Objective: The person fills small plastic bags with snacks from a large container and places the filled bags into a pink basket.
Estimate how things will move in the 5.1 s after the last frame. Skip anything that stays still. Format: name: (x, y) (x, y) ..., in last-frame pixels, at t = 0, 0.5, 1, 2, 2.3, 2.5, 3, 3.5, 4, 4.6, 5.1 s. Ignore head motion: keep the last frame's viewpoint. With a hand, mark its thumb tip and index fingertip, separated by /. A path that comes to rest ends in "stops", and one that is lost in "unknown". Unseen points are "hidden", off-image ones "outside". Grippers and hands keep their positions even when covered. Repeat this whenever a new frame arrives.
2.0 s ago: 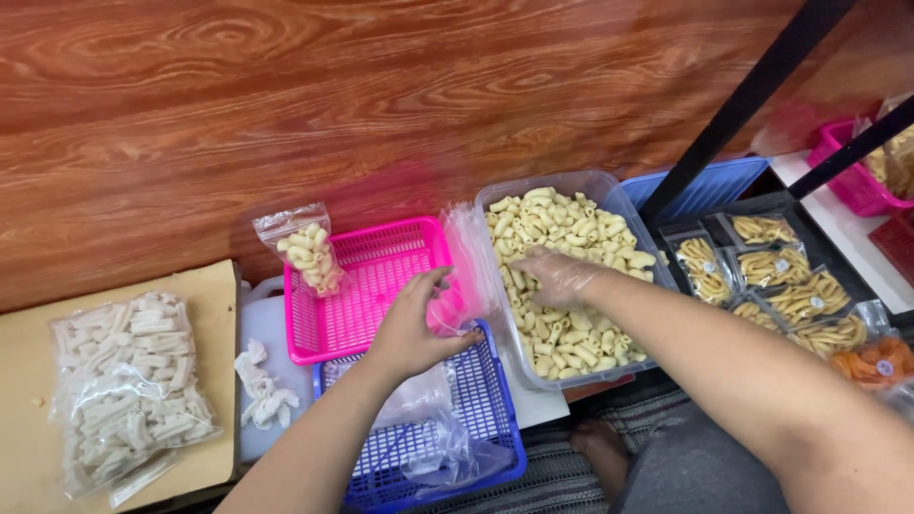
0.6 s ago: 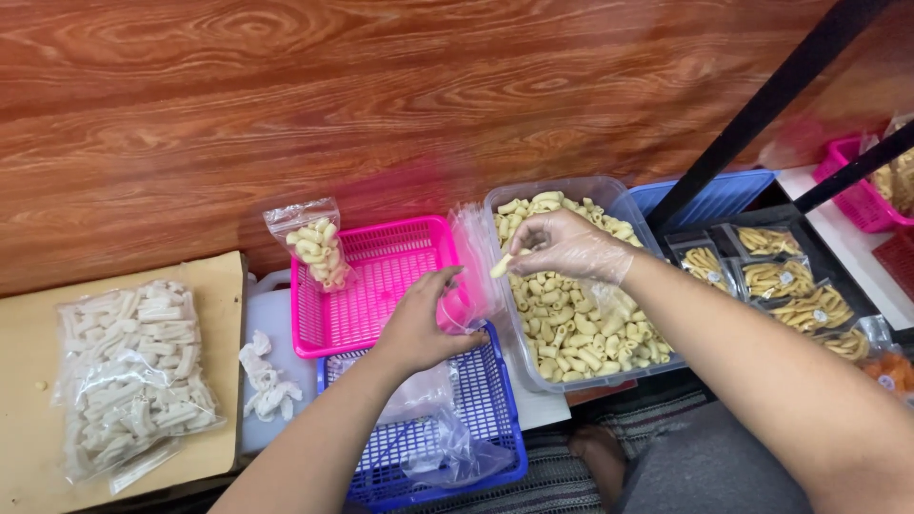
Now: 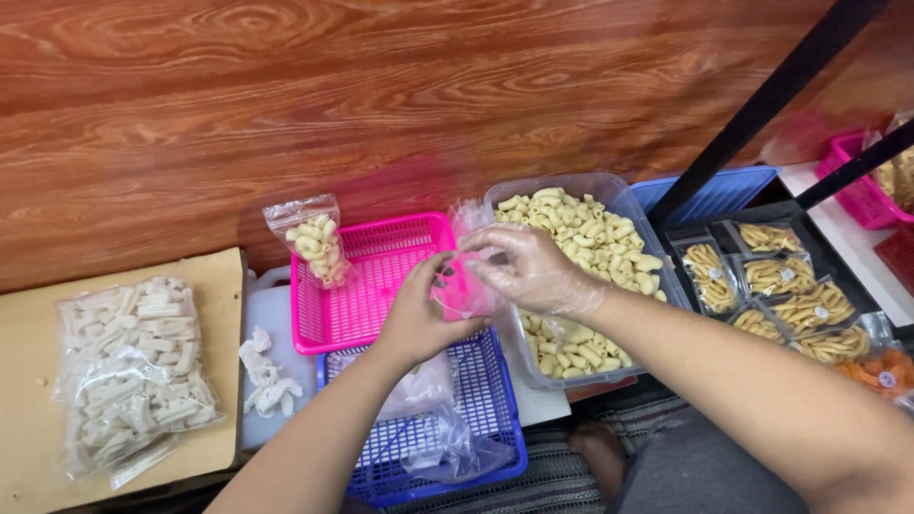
small clear plastic bag: (456, 291) (455, 300) (455, 300) (466, 307) (459, 303) (456, 303) (456, 306) (456, 306) (453, 303) stops
pale yellow snack piece: hidden hidden hidden hidden hidden hidden hidden hidden (534, 266) (500, 268) hidden
left hand: (488, 331)/(455, 259) (481, 337)/(454, 264) (478, 338)/(454, 266) (494, 348)/(473, 268) (488, 344)/(463, 267) (483, 342)/(460, 269) (481, 343)/(460, 273) (479, 341)/(460, 271) (474, 340)/(457, 270) (479, 340)/(455, 264) (483, 337)/(458, 260)
right hand: (468, 266)/(460, 250) (549, 312)/(523, 274) (553, 306)/(542, 298) (481, 296)/(464, 300) (485, 263)/(473, 246) (518, 265)/(507, 236) (541, 308)/(521, 287) (541, 292)/(530, 285) (534, 284)/(529, 269) (513, 273)/(502, 253) (521, 249)/(518, 242)

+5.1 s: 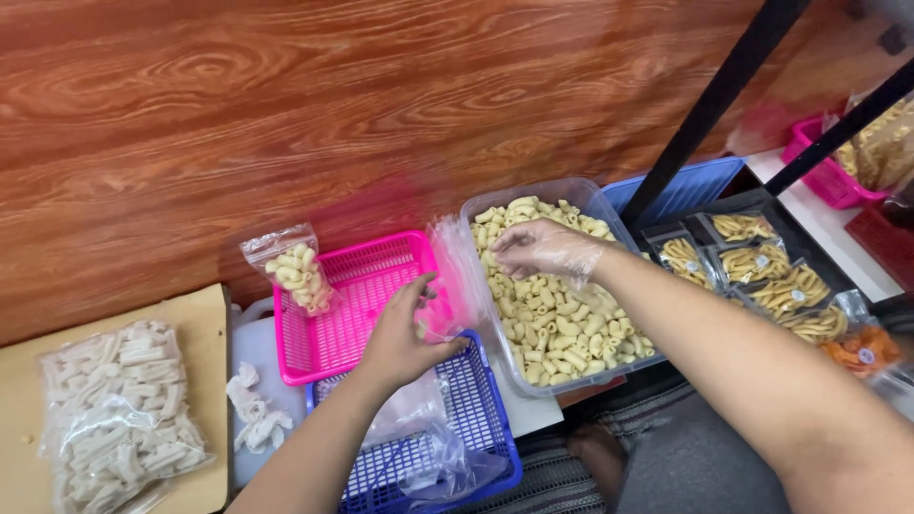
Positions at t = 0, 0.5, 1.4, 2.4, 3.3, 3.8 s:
left hand: (464, 351)/(434, 277) (455, 346)/(426, 274) (454, 345)/(424, 275) (467, 351)/(436, 273) (466, 335)/(422, 262) (469, 346)/(434, 268)
right hand: (495, 260)/(492, 254) (541, 316)/(516, 306) (547, 296)/(530, 287) (509, 267)/(499, 239) (480, 294)/(466, 281) (522, 327)/(516, 300)

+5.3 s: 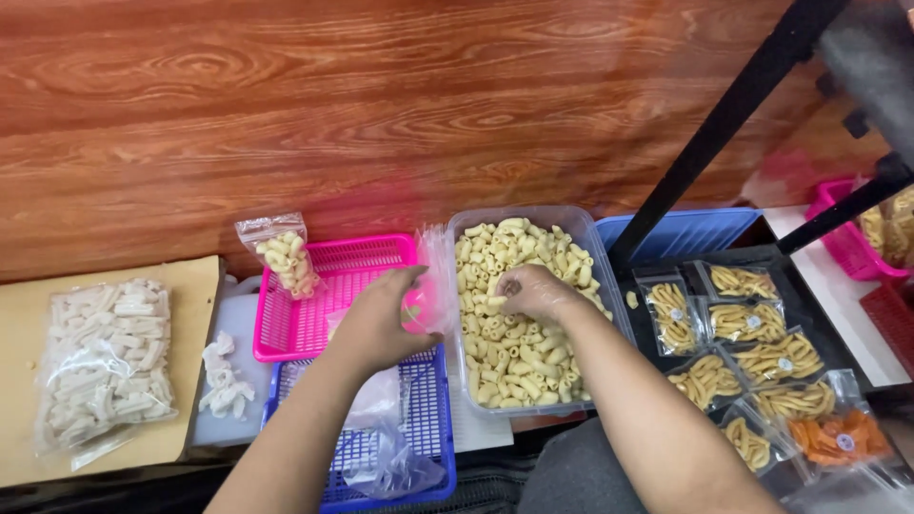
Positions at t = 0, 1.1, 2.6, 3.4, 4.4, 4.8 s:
small clear plastic bag: (420, 307) (421, 346) (393, 322) (408, 320) (422, 327) (440, 297)
left hand: (439, 346)/(426, 272) (435, 384)/(435, 305) (411, 356)/(401, 284) (441, 360)/(408, 265) (409, 373)/(421, 298) (390, 293)/(397, 305)
right hand: (504, 314)/(497, 301) (443, 337)/(435, 313) (494, 327)/(493, 319) (418, 328)/(406, 303) (439, 323)/(425, 315) (483, 281)/(465, 270)

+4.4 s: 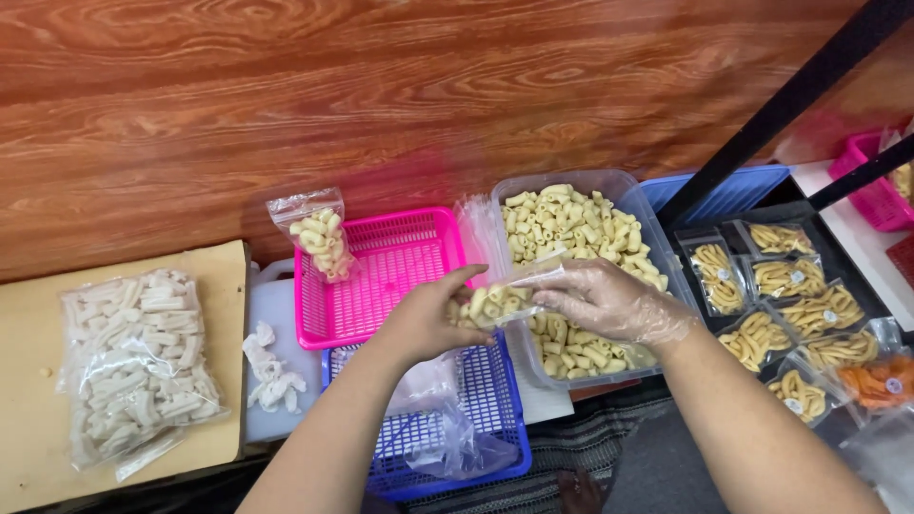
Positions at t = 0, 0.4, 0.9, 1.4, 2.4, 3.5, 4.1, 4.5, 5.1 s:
small clear plastic bag: (500, 301) (511, 268) (492, 271) (486, 272) (477, 273) (482, 300) (433, 310) (425, 317) (405, 328)
left hand: (486, 350)/(485, 271) (454, 268)/(452, 281) (434, 270)/(440, 278) (421, 257)/(434, 272) (417, 256)/(429, 255) (504, 350)/(484, 234) (488, 345)/(494, 281) (500, 345)/(505, 287) (506, 343)/(513, 299)
right hand: (531, 295)/(508, 288) (567, 247)/(543, 237) (540, 271)/(516, 249) (544, 263)/(519, 243) (527, 283)/(502, 287) (508, 312)/(489, 305) (480, 376)/(448, 335) (475, 384)/(465, 346) (470, 387)/(491, 360)

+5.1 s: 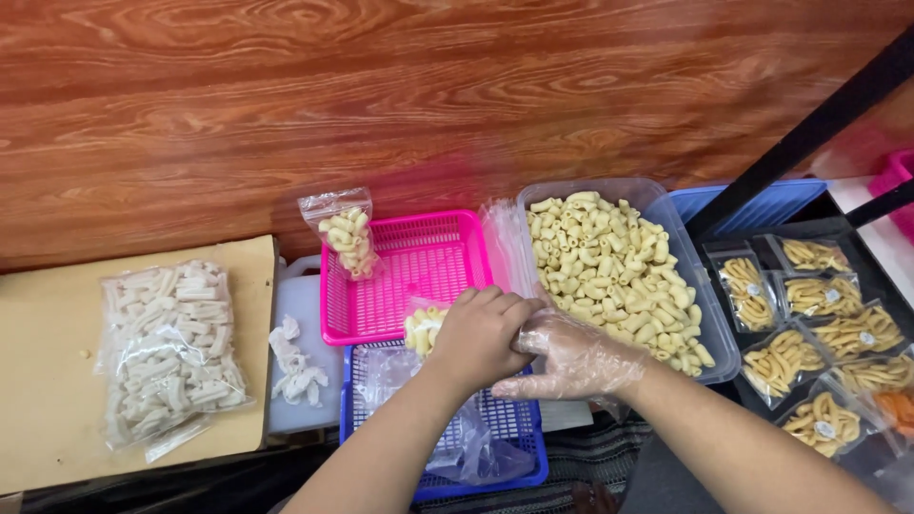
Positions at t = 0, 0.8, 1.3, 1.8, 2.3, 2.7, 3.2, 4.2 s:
small clear plastic bag: (431, 328) (498, 315) (494, 303) (497, 301) (497, 301) (500, 295) (489, 295) (511, 303)
left hand: (530, 349)/(539, 306) (515, 355)/(515, 277) (509, 333)/(507, 265) (508, 332)/(511, 265) (511, 332)/(506, 261) (515, 328)/(504, 257) (502, 323)/(493, 258) (532, 342)/(511, 259)
right hand: (495, 390)/(516, 365) (514, 341)/(492, 337) (576, 324)/(566, 289) (559, 309)/(547, 295) (563, 254)/(557, 229) (564, 258)/(547, 230) (560, 321)/(535, 295) (530, 288)/(526, 268)

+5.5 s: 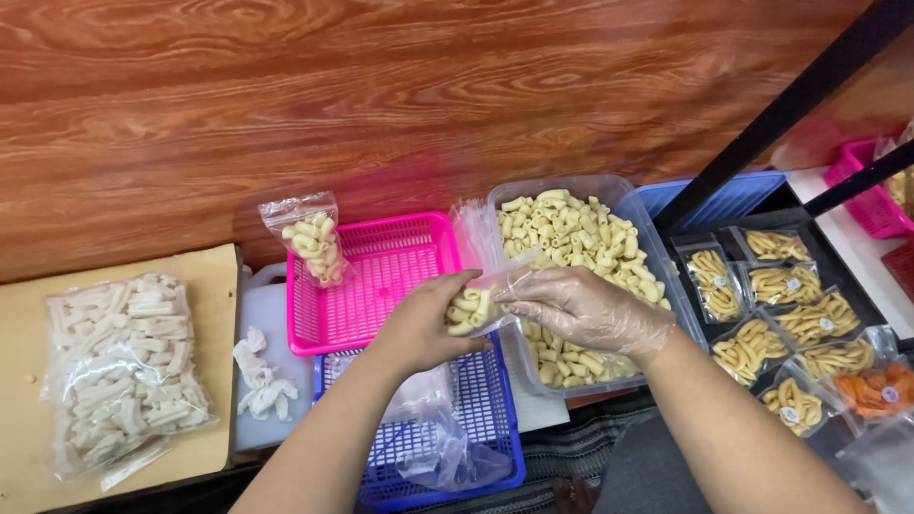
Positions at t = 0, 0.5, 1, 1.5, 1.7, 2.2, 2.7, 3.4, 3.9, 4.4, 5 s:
small clear plastic bag: (478, 304) (462, 301) (453, 297) (456, 298) (460, 298) (467, 292) (461, 300) (455, 321) (452, 308) stops
pale yellow snack piece: hidden hidden hidden (544, 248) (551, 229) (489, 277) hidden hidden hidden hidden hidden
left hand: (484, 353)/(480, 274) (479, 338)/(465, 270) (469, 329)/(450, 268) (474, 332)/(456, 270) (480, 332)/(459, 266) (485, 331)/(456, 261) (475, 330)/(464, 263) (489, 351)/(481, 284) (478, 334)/(464, 277) stops
right hand: (499, 302)/(485, 304) (537, 263)/(522, 255) (529, 321)/(511, 307) (538, 261)/(539, 238) (539, 238)/(551, 211) (513, 270)/(517, 252) (491, 318)/(486, 290) (463, 350)/(473, 339) (523, 263)/(517, 257) (507, 342)/(507, 323) (524, 331)/(519, 318)

